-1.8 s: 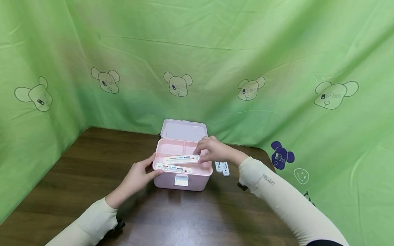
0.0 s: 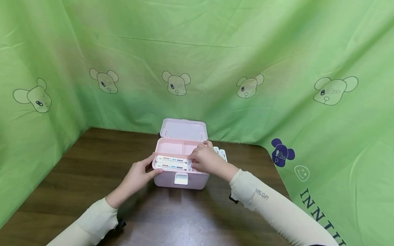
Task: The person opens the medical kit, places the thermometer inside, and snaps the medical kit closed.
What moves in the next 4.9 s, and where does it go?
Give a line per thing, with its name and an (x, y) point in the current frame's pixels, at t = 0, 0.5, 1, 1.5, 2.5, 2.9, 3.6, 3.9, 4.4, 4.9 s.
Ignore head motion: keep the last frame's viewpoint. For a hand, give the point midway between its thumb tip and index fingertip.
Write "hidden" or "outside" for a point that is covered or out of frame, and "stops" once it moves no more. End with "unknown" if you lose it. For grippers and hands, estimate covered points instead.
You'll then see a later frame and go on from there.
thermometer in white case: (223, 159) (223, 159) (223, 159) (223, 159) (223, 159) (225, 162) (228, 163) (233, 165) (237, 160) (236, 155)
right hand: (201, 163) (203, 162) (217, 157) (235, 155) (238, 165) (236, 169) (242, 175) (249, 175) (257, 169) (258, 164)

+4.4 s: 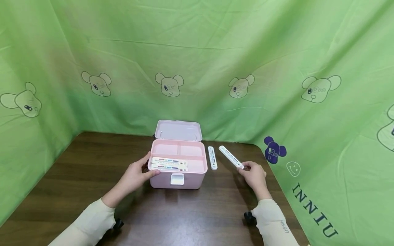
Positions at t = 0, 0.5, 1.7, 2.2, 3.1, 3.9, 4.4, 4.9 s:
thermometer in white case: (231, 157) (229, 152) (209, 152) (197, 159) (185, 163) (173, 165) (169, 166) (169, 166)
right hand: (250, 166) (251, 161) (234, 156) (223, 157) (209, 159) (199, 165) (195, 166) (195, 168)

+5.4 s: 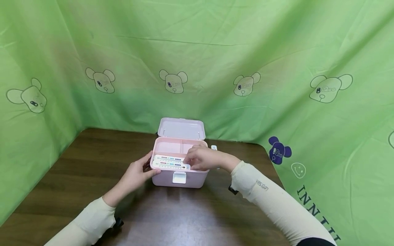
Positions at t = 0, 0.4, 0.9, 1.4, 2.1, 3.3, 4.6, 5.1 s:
thermometer in white case: (214, 148) (214, 148) (214, 148) (214, 148) (214, 148) (214, 159) (223, 156) (226, 152)
right hand: (198, 167) (204, 161) (217, 149) (232, 148) (232, 155) (226, 166) (245, 162) (249, 158)

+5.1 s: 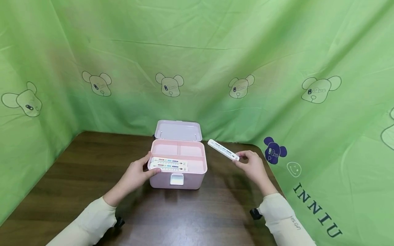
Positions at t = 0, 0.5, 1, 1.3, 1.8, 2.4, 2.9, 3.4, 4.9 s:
thermometer in white case: (223, 150) (220, 153) (209, 157) (205, 157) (198, 158) (192, 157) (185, 157) (176, 158) (170, 160)
right hand: (246, 159) (243, 160) (234, 159) (229, 157) (221, 156) (215, 155) (209, 157) (201, 158) (195, 161)

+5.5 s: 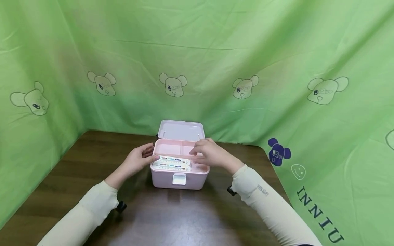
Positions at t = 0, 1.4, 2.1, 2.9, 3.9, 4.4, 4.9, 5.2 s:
left hand: (167, 150) (171, 136) (171, 134) (171, 133) (170, 136) (167, 135) (169, 137) (168, 141)
right hand: (202, 159) (213, 139) (214, 137) (214, 136) (216, 138) (222, 136) (218, 141) (218, 146)

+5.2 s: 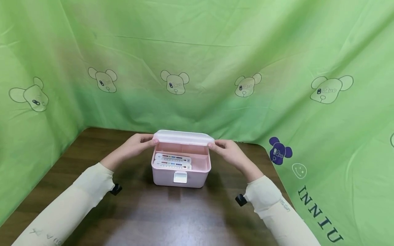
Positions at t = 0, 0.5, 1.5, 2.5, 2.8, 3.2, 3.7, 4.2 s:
left hand: (168, 138) (168, 148) (169, 154) (171, 151) (173, 152) stops
right hand: (219, 144) (219, 154) (217, 158) (217, 155) (218, 157) (217, 161) (198, 168) (192, 168)

